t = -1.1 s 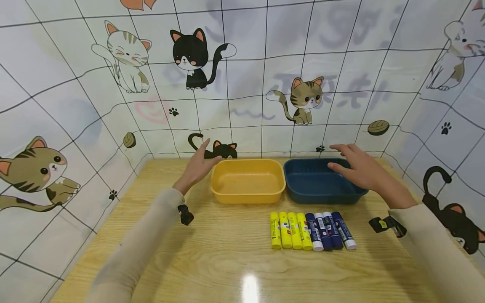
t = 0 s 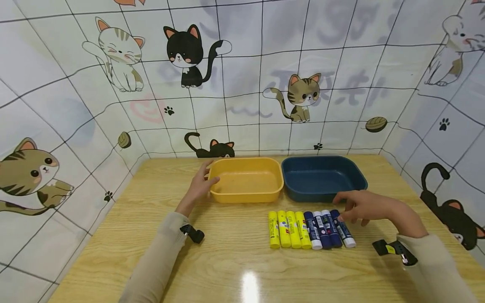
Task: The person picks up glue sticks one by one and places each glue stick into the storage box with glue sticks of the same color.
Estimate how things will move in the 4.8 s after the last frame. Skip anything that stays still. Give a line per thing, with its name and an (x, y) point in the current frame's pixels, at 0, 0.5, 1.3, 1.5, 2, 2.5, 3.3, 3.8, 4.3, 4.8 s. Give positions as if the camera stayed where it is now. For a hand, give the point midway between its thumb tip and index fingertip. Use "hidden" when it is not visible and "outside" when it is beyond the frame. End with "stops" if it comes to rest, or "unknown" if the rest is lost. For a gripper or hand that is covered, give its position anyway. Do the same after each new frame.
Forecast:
blue glue stick: (343, 229) (343, 228) (348, 228) (350, 228) (347, 221) (342, 209) (336, 194) (340, 181) (343, 167) (343, 164)
right hand: (338, 213) (340, 220) (343, 222) (345, 221) (338, 217) (333, 204) (330, 189) (333, 175) (338, 162) (339, 159)

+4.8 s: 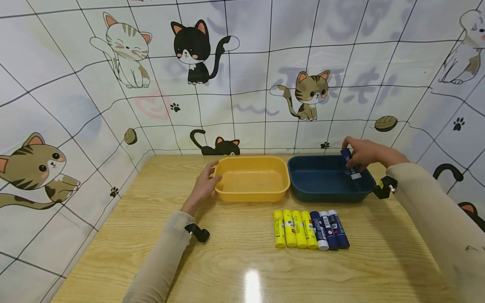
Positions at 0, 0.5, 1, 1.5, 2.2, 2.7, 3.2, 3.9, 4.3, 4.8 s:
blue glue stick: (352, 164) (353, 169) (351, 175) (354, 181) stops
right hand: (348, 158) (350, 163) (348, 167) (349, 172) (351, 175) (350, 173) (344, 168) (337, 184) (336, 198) (335, 210)

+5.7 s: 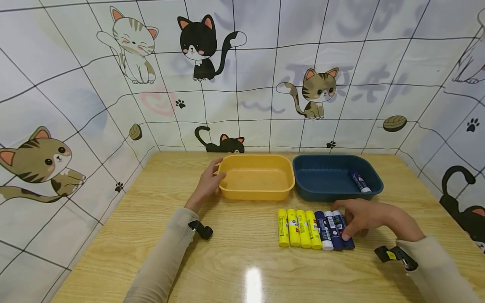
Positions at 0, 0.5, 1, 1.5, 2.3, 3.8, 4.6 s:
blue glue stick: (343, 230) (344, 228) (346, 227) (345, 221) (348, 182) (349, 163) (349, 171)
right hand: (340, 225) (342, 225) (344, 224) (342, 220) (344, 180) (349, 159) (347, 167)

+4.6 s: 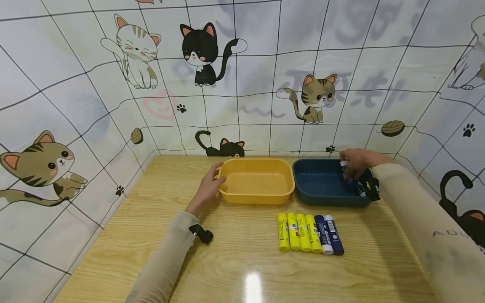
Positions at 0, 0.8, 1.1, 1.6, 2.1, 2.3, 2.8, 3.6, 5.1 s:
right hand: (346, 171) (348, 175) (349, 177) (351, 178) (345, 175) (342, 179) (340, 198) (333, 221) (334, 229)

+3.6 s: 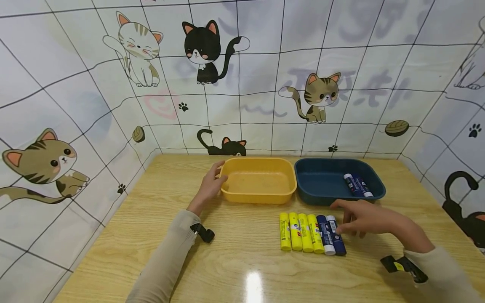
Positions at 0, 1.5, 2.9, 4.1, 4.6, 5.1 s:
blue glue stick: (336, 235) (338, 233) (339, 226) (337, 216) (340, 205) (342, 176)
right hand: (335, 221) (336, 229) (336, 224) (334, 215) (337, 203) (340, 174)

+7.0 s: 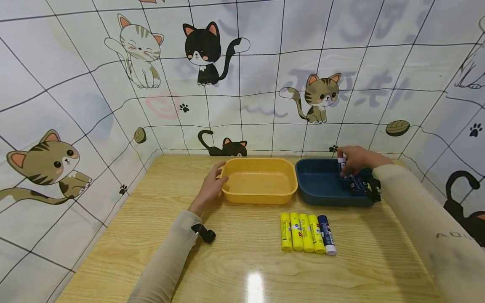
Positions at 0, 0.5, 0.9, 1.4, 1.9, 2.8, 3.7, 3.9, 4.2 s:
blue glue stick: (343, 171) (346, 176) (346, 180) (346, 184) stops
right hand: (343, 168) (345, 171) (345, 174) (346, 179) (347, 179) (343, 168) (339, 196) (338, 202) (333, 210)

